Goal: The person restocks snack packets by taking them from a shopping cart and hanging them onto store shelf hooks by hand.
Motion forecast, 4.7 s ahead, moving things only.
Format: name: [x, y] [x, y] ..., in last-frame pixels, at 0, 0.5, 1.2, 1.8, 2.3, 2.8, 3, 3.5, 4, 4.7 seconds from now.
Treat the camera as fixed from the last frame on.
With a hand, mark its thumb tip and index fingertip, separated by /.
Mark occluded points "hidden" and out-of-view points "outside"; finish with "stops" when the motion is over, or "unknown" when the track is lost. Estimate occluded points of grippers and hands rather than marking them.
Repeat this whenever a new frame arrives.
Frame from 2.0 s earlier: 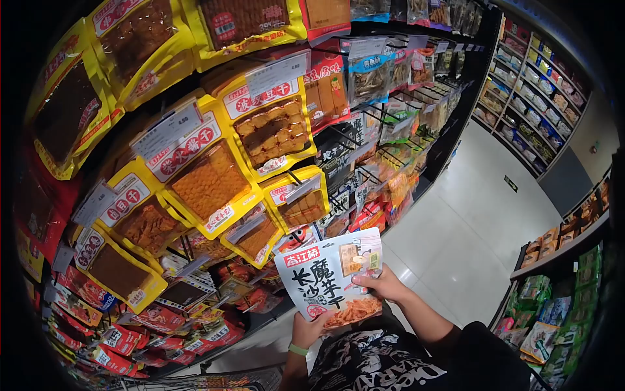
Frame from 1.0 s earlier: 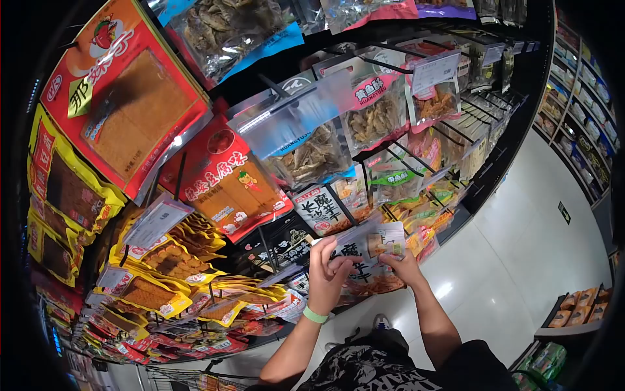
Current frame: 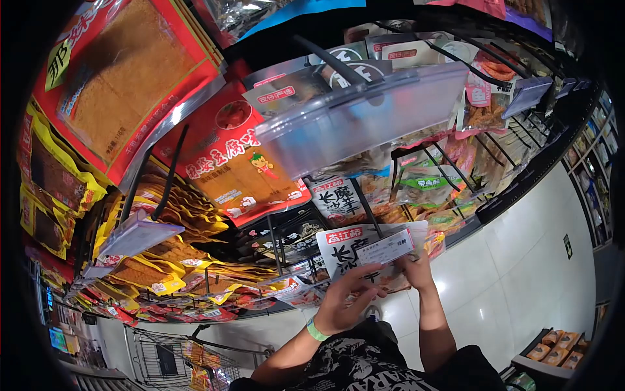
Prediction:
white konjac snack packet: [373, 260] [374, 254] [350, 211] stops
yellow packet of flat textured tofu: [193, 353] [193, 353] [193, 353] [193, 353] [193, 353] [193, 353] [193, 353] [193, 353] [193, 353] [219, 355]
wire shopping cart: [186, 360] [186, 360] [186, 360] [170, 373] [164, 380] [166, 382] [168, 382] [179, 383] [204, 372] [204, 372]
clear hinged price tag holder: [385, 249] [375, 227] stops
left hand: [373, 294]/[376, 266] [364, 306]/[371, 281] [303, 353]/[304, 347] [227, 388]/[222, 387] [217, 389]/[213, 387] [223, 387]/[220, 384] [231, 388]/[232, 384] outside/[263, 390] [245, 372]/[247, 372] [223, 361]/[226, 361]
right hand: [397, 256]/[394, 253] [399, 247]/[397, 244] [390, 231]/[393, 228] [346, 357]/[352, 355] [312, 365]/[316, 362] [317, 364]/[321, 362] [311, 368]/[315, 367] [307, 381]/[311, 378] outside/[317, 390] outside

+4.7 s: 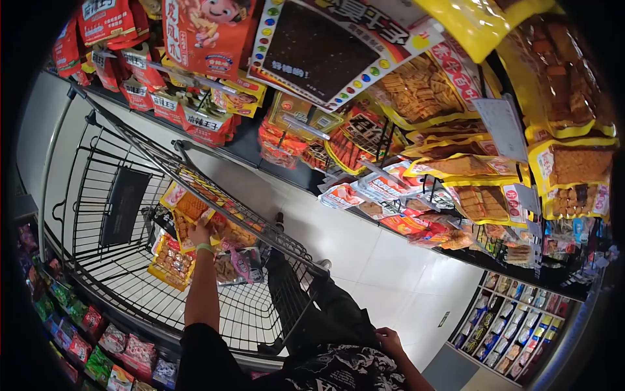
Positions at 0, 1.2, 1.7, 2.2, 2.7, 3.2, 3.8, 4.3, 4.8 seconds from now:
yellow packet of flat textured tofu: [189, 202] [455, 323] [459, 309] [462, 272] [473, 223] [473, 216] [467, 213] [465, 189] [457, 167]
clear hinged price tag holder: [507, 179] [507, 179] [507, 179] [507, 179] [503, 192] [505, 192] [507, 195] [499, 173] [499, 173]
left hand: [198, 219]/[199, 220] [396, 358]/[394, 344] [436, 325]/[432, 314] [469, 275]/[473, 255] [534, 226]/[536, 192] [531, 236]/[536, 201] [534, 244]/[540, 206] [488, 246]/[491, 210] [259, 303]/[252, 293]
right hand: [377, 335]/[376, 333] [449, 329]/[447, 309] [461, 320]/[458, 308] [464, 279]/[456, 270] [487, 238]/[479, 225] [493, 228]/[483, 216] [492, 223]/[476, 216] [489, 198]/[480, 190] [415, 221]/[412, 213]

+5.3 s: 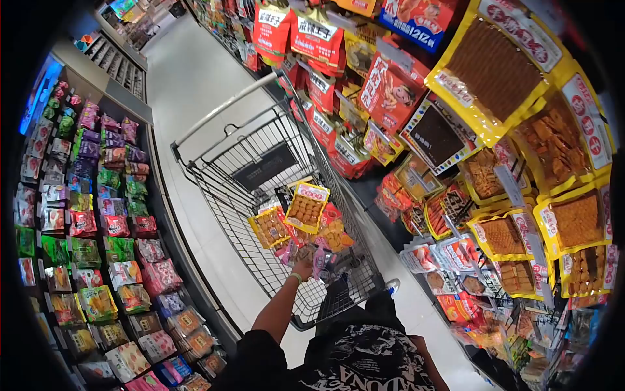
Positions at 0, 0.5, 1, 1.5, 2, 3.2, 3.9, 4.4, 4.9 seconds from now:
yellow packet of rippled tofu pieces: [307, 207] [308, 207] [311, 205] [318, 225] [409, 291] [498, 350] [556, 323] [582, 304] [582, 289]
left hand: [311, 268]/[313, 266] [309, 235]/[309, 234] [310, 223]/[311, 226] [316, 233]/[318, 234] [402, 323]/[401, 325] [486, 367]/[489, 360] unknown
right hand: [406, 338]/[405, 338] [396, 358]/[395, 359] [402, 357]/[402, 359] [411, 347]/[409, 348] [447, 332]/[441, 329] [502, 369]/[502, 361] [556, 344]/[555, 337] [581, 326]/[581, 319] [587, 309]/[586, 301]

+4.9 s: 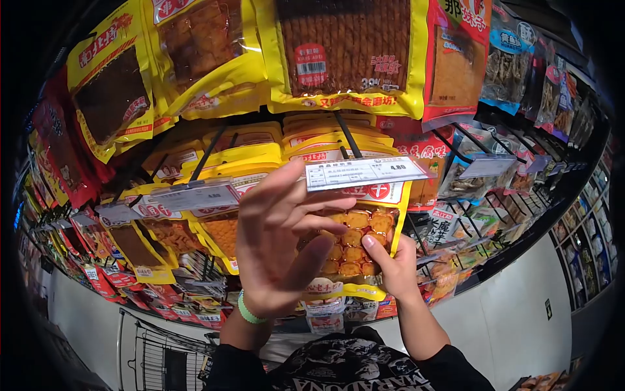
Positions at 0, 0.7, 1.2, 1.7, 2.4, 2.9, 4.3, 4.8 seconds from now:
yellow packet of rippled tofu pieces: [347, 235] [345, 233] [339, 206] [342, 202] stops
black snack packet: [207, 368] [207, 368] [207, 368] [207, 368] [207, 368] [207, 368] [222, 376] [222, 384]
left hand: [330, 240]/[280, 157] [337, 209]/[297, 143] [342, 252]/[293, 211] [277, 383]/[278, 378] outside outside [229, 390]/outside outside
right hand: [368, 238]/[361, 234] [377, 230]/[365, 232] [375, 220]/[378, 212] [372, 336]/[370, 327] [393, 381]/[393, 379] outside outside outside

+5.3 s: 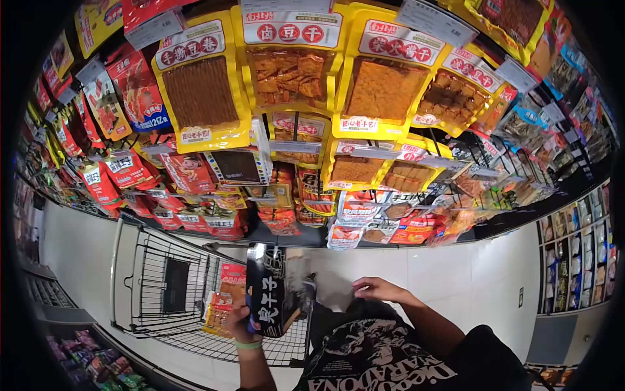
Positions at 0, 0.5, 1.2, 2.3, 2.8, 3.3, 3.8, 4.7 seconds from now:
black snack packet: [273, 289] [366, 269] [449, 242] [469, 196] [467, 196] [465, 195] [465, 192] [463, 169]
left hand: [241, 309]/[253, 296] [305, 287]/[325, 264] [445, 251]/[441, 247] [495, 189]/[488, 172] [492, 192]/[486, 173] [491, 195]/[485, 173] [491, 189]/[484, 161] [477, 198]/[469, 173]
right hand: [360, 296]/[355, 288] [392, 288]/[385, 273] [458, 257]/[451, 252] [476, 205]/[470, 203] [474, 201]/[468, 200] [470, 200]/[465, 200] [469, 199]/[464, 200] [468, 179]/[466, 178]

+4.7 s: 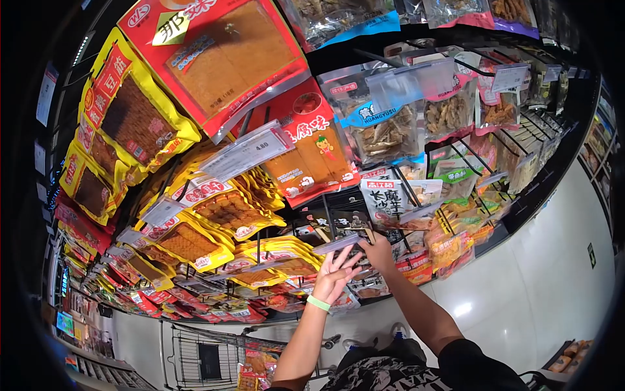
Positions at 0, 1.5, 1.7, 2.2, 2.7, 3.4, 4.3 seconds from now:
red tofu snack packet: [256, 362] [256, 362] [256, 362] [253, 357] [248, 356] [212, 357] [275, 352]
left hand: [349, 273]/[340, 242] [264, 387]/[265, 385] [262, 383]/[262, 381] [259, 372]/[262, 373] [254, 367]/[255, 367] [217, 381]/[217, 380] [244, 358]/[254, 359]
right hand: [362, 241]/[365, 236] [365, 368]/[371, 366] [355, 372]/[363, 371] [363, 379]/[370, 377] [366, 381]/[373, 380] [248, 363]/[251, 361] [275, 362]/[275, 356]

